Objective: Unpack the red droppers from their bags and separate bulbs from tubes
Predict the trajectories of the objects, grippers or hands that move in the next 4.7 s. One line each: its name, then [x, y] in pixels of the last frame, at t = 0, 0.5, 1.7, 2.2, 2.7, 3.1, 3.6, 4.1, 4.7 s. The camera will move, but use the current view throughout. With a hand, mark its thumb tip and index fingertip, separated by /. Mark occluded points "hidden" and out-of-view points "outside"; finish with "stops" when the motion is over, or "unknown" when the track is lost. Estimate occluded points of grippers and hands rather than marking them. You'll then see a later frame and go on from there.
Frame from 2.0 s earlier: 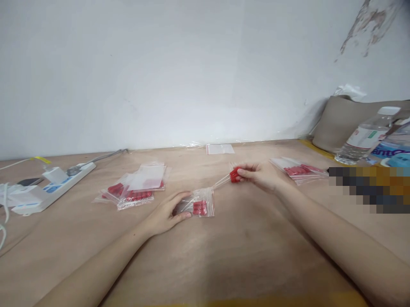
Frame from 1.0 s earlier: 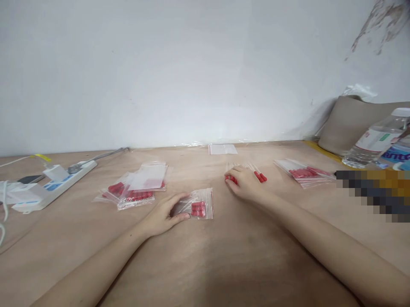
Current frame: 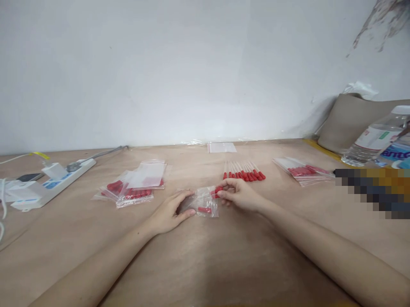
clear zip bag: [200, 203] [200, 202] [201, 202] [203, 198] [193, 200] [192, 204] [189, 201] [156, 174] [156, 174]
clear zip bag: [301, 168] [301, 168] [301, 168] [301, 168] [301, 168] [301, 168] [295, 167] [293, 140] [207, 205]
bunch of red-bulb droppers: [214, 193] [256, 159] hidden hidden hidden hidden hidden hidden hidden
red-bulb dropper: [201, 210] [200, 209] [205, 205] [244, 160] hidden hidden hidden hidden hidden
left hand: [195, 211]/[197, 192] [194, 212]/[196, 195] [195, 214]/[198, 194] [198, 212]/[205, 195] [199, 222]/[209, 205] [183, 191]/[186, 187] [178, 190]/[175, 191] [152, 164]/[140, 156] [204, 207]/[209, 193]
right hand: [217, 194]/[217, 191] [261, 163]/[257, 159] [212, 208]/[213, 209] [248, 165]/[246, 162] [214, 210]/[207, 196] [233, 184]/[229, 180] [294, 168]/[302, 168] [298, 146]/[298, 144] [223, 199]/[222, 195]

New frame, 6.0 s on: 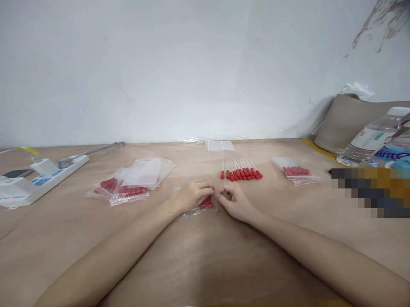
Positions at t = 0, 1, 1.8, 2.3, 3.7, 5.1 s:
clear zip bag: [200, 205] [201, 205] [195, 202] [198, 198] [196, 197] [194, 196]
bunch of red-bulb droppers: hidden hidden hidden [202, 198] [216, 193] [227, 171]
left hand: [212, 193]/[215, 197] [211, 194]/[212, 197] [200, 190]/[210, 181] [198, 205]/[203, 188] [195, 205]/[199, 190] [193, 205]/[198, 192]
right hand: [218, 196]/[217, 198] [218, 196]/[217, 199] [215, 195]/[209, 195] [208, 206]/[207, 197] [225, 191]/[225, 186] [235, 168]/[228, 170]

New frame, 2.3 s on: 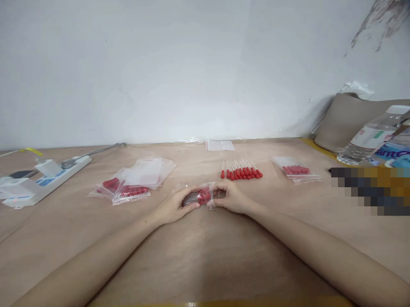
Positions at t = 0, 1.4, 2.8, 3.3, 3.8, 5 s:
bunch of red-bulb droppers: [202, 197] [216, 192] [227, 171] hidden hidden hidden
bunch of red-bulb droppers: hidden [199, 193] [198, 193] [199, 194] [205, 200] [256, 160]
left hand: [198, 204]/[203, 188] [196, 204]/[200, 189] [194, 204]/[198, 191] [196, 206]/[200, 190] [199, 215]/[205, 192] [198, 223]/[211, 206]
right hand: [209, 205]/[208, 196] [225, 190]/[225, 185] [235, 167]/[228, 169] [222, 189]/[220, 190] [212, 203]/[215, 200] [260, 166]/[256, 161]

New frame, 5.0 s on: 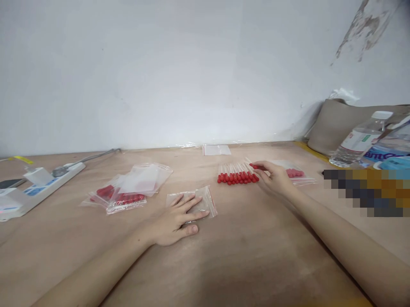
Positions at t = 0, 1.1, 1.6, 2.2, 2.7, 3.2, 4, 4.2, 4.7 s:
clear zip bag: [194, 203] [193, 202] [196, 210] [151, 176] [146, 178] stops
clear zip bag: [295, 172] [295, 172] [295, 172] [289, 171] [288, 149] [212, 225] [203, 223] [205, 219] [203, 216]
bunch of red-bulb droppers: [252, 165] [251, 175] hidden hidden hidden hidden hidden hidden hidden
left hand: [196, 231]/[208, 213] [196, 229]/[207, 211] [189, 198]/[190, 192] [142, 176]/[137, 168] [184, 195]/[184, 188] [202, 225]/[211, 201] [216, 207]/[224, 208] [215, 206]/[221, 210] [217, 204]/[221, 205]
right hand: [257, 170]/[252, 165] [253, 175]/[250, 173] [243, 178]/[238, 174] [295, 171]/[305, 175] [288, 144]/[290, 144] [212, 207]/[211, 198] [213, 211]/[221, 194] [216, 210]/[220, 194] [218, 210]/[219, 194]

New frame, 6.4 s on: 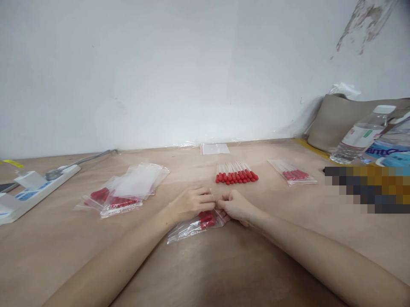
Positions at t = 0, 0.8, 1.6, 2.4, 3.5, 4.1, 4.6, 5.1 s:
clear zip bag: [197, 225] [201, 214] [199, 214] [197, 213] [196, 209] stops
bunch of red-bulb droppers: hidden hidden [202, 209] [203, 209] [217, 163] [208, 177] stops
bunch of red-bulb droppers: hidden hidden hidden hidden [199, 215] [199, 215] [203, 215] [206, 208]
left hand: [213, 207]/[209, 209] [193, 223]/[195, 198] [192, 222]/[197, 201] [191, 221]/[197, 205] [185, 219]/[192, 209] [186, 219]/[193, 209] [191, 217]/[198, 207] [192, 227]/[199, 204]
right hand: [214, 205]/[218, 208] [214, 209]/[208, 207] [205, 212]/[204, 206] [204, 216]/[209, 210] [220, 165]/[218, 164] [211, 179]/[210, 173] [210, 218]/[204, 215] [212, 212]/[211, 208]

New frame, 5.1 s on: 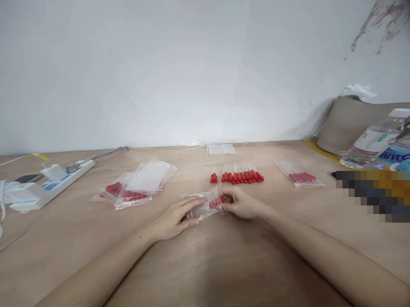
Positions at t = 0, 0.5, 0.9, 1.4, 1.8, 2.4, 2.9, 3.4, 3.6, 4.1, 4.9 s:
clear zip bag: [203, 206] [206, 206] [204, 206] [200, 209] [194, 217] [151, 178] [145, 182] stops
clear zip bag: [299, 174] [299, 174] [299, 174] [299, 174] [299, 174] [296, 173] [294, 171] [204, 217] [201, 213] [194, 220] [199, 220]
bunch of red-bulb droppers: [212, 205] [224, 196] [230, 191] [228, 161] [221, 174] [222, 175] [222, 175] hidden hidden hidden hidden
left hand: [198, 222]/[206, 201] [192, 225]/[202, 202] [199, 216]/[211, 207] [200, 219]/[207, 205] [190, 206]/[184, 197] [144, 171]/[133, 163] [180, 214]/[182, 212] [207, 216]/[208, 195] [204, 215]/[205, 198] [208, 200]/[218, 200] [214, 208]/[214, 213]
right hand: [217, 209]/[217, 205] [226, 195]/[227, 193] [235, 184]/[234, 182] [230, 163]/[226, 162] [223, 176]/[222, 176] [300, 174]/[315, 175] [302, 174]/[297, 170] [209, 207]/[208, 194] [212, 208]/[214, 193] [211, 209]/[217, 192] [214, 207]/[213, 194]

